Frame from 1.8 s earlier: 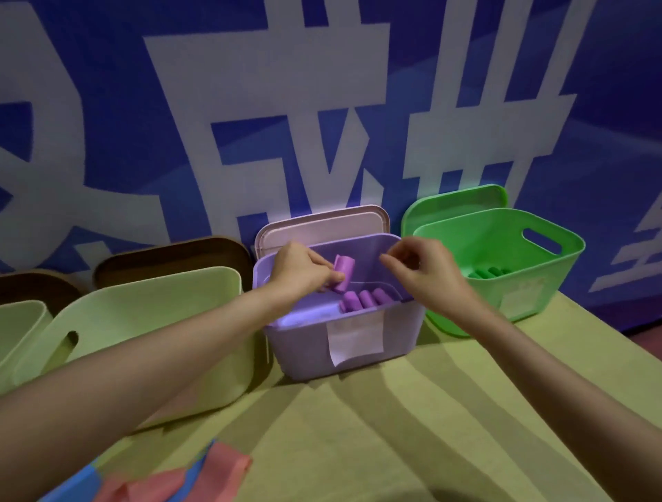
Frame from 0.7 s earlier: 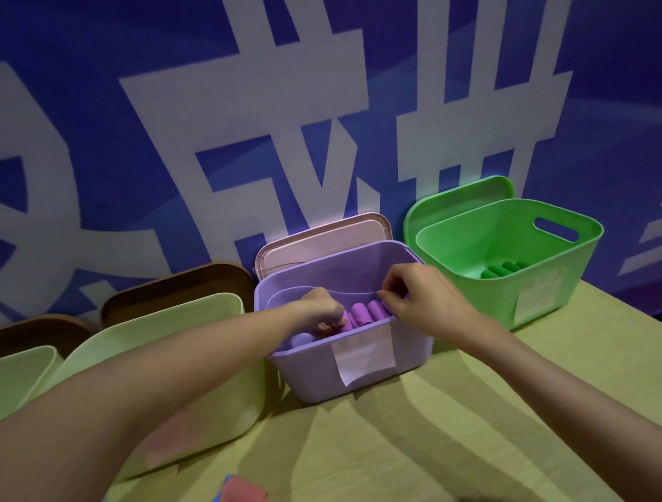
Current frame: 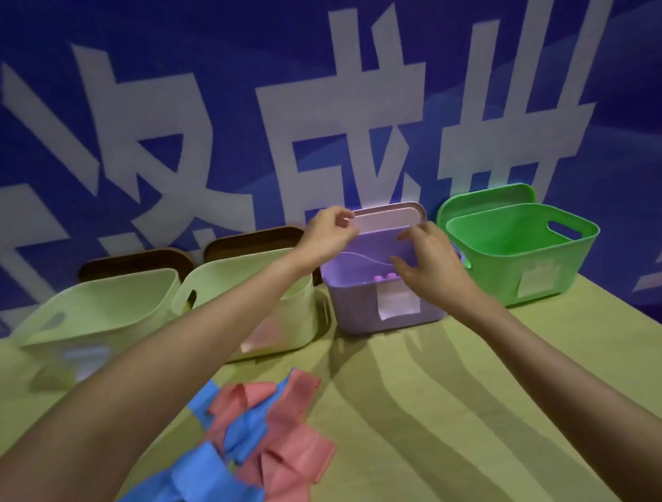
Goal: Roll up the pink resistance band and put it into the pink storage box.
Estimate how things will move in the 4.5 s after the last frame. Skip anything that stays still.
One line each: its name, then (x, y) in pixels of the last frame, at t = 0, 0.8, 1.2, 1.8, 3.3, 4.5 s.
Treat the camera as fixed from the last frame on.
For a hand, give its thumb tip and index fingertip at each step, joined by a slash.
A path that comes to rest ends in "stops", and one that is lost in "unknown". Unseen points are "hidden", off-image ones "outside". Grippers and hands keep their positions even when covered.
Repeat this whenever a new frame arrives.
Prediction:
pink resistance band: (293, 457) (293, 457) (302, 464) (306, 466) (378, 416) (364, 433)
left hand: (355, 229)/(353, 219) (225, 467)/(232, 454) (227, 487)/(235, 470) outside/(254, 437) (309, 501)/(315, 499) outside
right hand: (393, 256)/(400, 236) (309, 481)/(305, 450) (316, 466)/(316, 471) (294, 401)/(292, 419) (418, 365)/(410, 363) (355, 349)/(373, 339)

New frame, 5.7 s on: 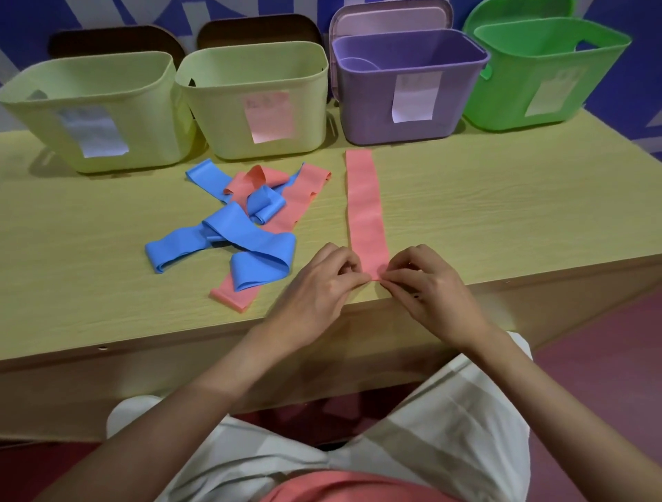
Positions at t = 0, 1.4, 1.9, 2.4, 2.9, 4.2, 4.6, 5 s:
pink resistance band: (365, 214) (366, 211) (366, 209) (365, 206) (365, 204) (348, 242) (350, 233) (347, 224)
left hand: (354, 283)/(365, 273) (336, 285)/(350, 265) (342, 298)/(347, 259) (348, 290)/(353, 244) (355, 259)/(355, 251) (325, 248)/(337, 250) (327, 221)/(336, 220) (335, 219)/(337, 217)
right hand: (385, 279)/(386, 275) (386, 271)/(383, 263) (387, 272)/(382, 262) (384, 273)/(379, 257) (385, 263)/(379, 246) (348, 245)/(347, 233) (351, 229)/(354, 225) (347, 216)/(350, 212)

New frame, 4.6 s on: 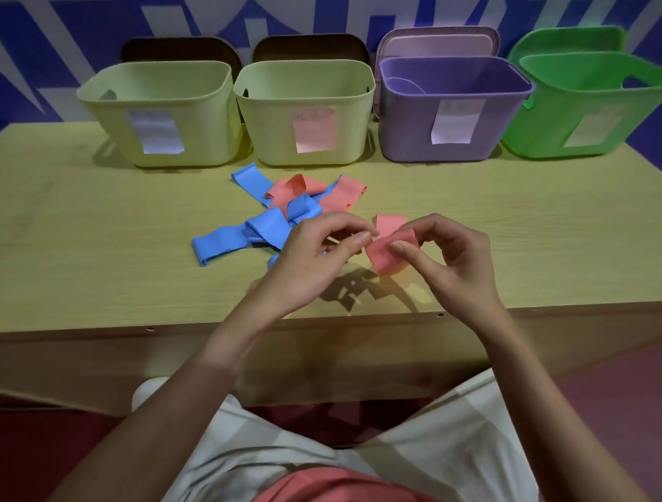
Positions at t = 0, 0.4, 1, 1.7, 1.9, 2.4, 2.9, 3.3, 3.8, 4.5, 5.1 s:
pink resistance band: (388, 248) (388, 240) (397, 252) (391, 253) (392, 255) (384, 251) (385, 257) (384, 255) (387, 259) (393, 264) (386, 267)
left hand: (368, 236)/(376, 235) (376, 235)/(378, 233) (381, 236)/(388, 239) (373, 238)/(388, 245) (376, 242)/(387, 240) (365, 237)/(377, 241) (367, 247)/(370, 240) (361, 242)/(369, 236) (369, 242)/(380, 236) (368, 247)/(377, 246) (359, 242)/(365, 269)
right hand: (389, 245)/(393, 242) (389, 233)/(391, 230) (395, 230)/(400, 229) (393, 236)/(392, 227) (397, 236)/(394, 236) (385, 238)/(384, 219) (382, 238)/(389, 238) (384, 241)/(384, 221) (387, 238)/(388, 230) (386, 242)/(388, 233) (387, 243)/(381, 236)

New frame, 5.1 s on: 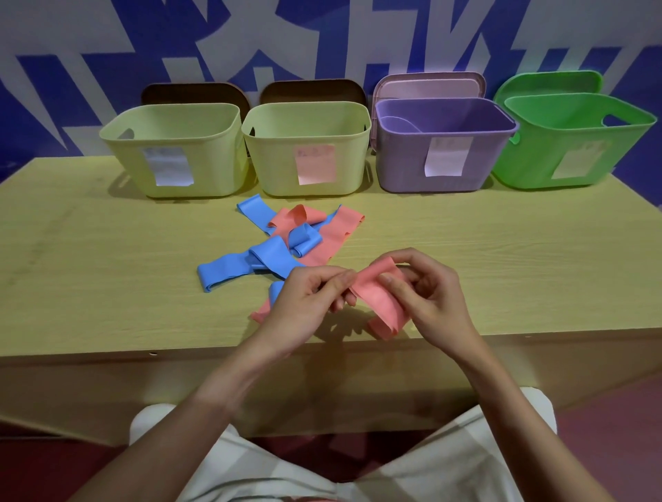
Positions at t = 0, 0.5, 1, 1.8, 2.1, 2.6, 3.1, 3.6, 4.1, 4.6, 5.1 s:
pink resistance band: (380, 294) (377, 286) (385, 295) (385, 290) (388, 291) (389, 300) (390, 298) (386, 287) (394, 294) (385, 285) (392, 288)
left hand: (354, 271)/(359, 296) (351, 267)/(357, 279) (363, 267)/(359, 296) (355, 262)/(353, 290) (359, 260)/(353, 295) (356, 264)/(350, 296) (367, 277)/(354, 305) (351, 258)/(345, 288) (365, 263)/(355, 295) (358, 261)/(354, 291) (361, 262)/(363, 299)
right hand: (380, 272)/(375, 265) (379, 266)/(372, 258) (380, 275)/(380, 268) (382, 265)/(377, 257) (384, 265)/(383, 263) (380, 272)/(376, 258) (381, 273)/(382, 271) (383, 269)/(377, 258) (387, 269)/(388, 268) (387, 268)/(390, 290) (386, 270)/(382, 252)

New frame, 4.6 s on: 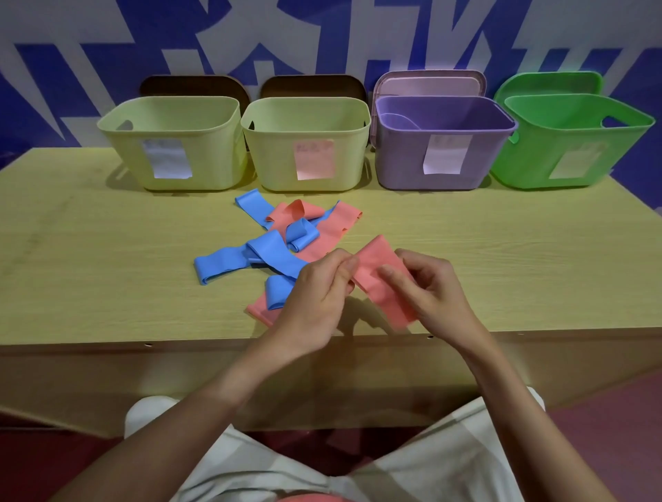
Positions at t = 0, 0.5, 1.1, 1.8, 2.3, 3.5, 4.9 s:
pink resistance band: (381, 279) (389, 282) (389, 279) (390, 279) (383, 269) (377, 265) (350, 237)
left hand: (354, 255)/(349, 285) (357, 257)/(358, 293) (362, 265)/(353, 291) (368, 259)/(362, 281) (358, 257)/(350, 282) (358, 260)/(364, 292) (333, 239)/(343, 241)
right hand: (382, 263)/(386, 286) (382, 265)/(378, 247) (383, 259)/(380, 251) (385, 266)/(383, 256) (378, 260)/(372, 238) (377, 264)/(378, 246) (367, 226)/(367, 227)

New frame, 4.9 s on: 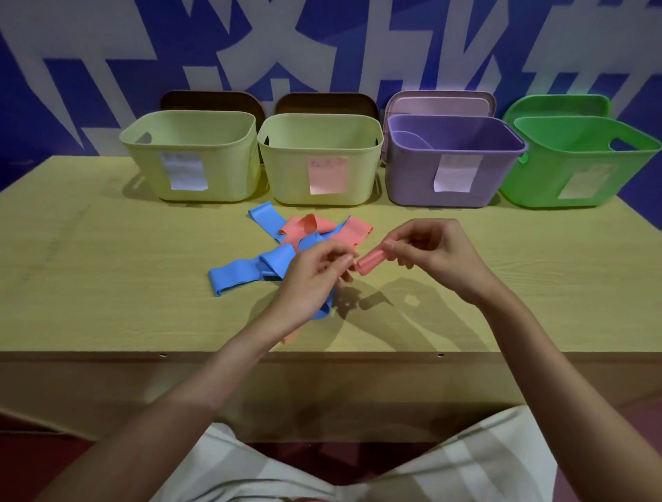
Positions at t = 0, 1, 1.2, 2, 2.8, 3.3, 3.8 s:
pink resistance band: (371, 260) (356, 116) (349, 102) (357, 148) (359, 149) hidden hidden
left hand: (348, 256)/(357, 258) (364, 133)/(353, 136) (349, 126)/(345, 120) (348, 173)/(350, 170) (354, 157)/(343, 168) (343, 110)/(345, 111) (287, 212)/(291, 210)
right hand: (382, 245)/(381, 246) (375, 127)/(377, 138) (375, 135)/(376, 131) (365, 150)/(367, 148) (363, 150)/(365, 142) (367, 165)/(365, 152) (316, 216)/(326, 209)

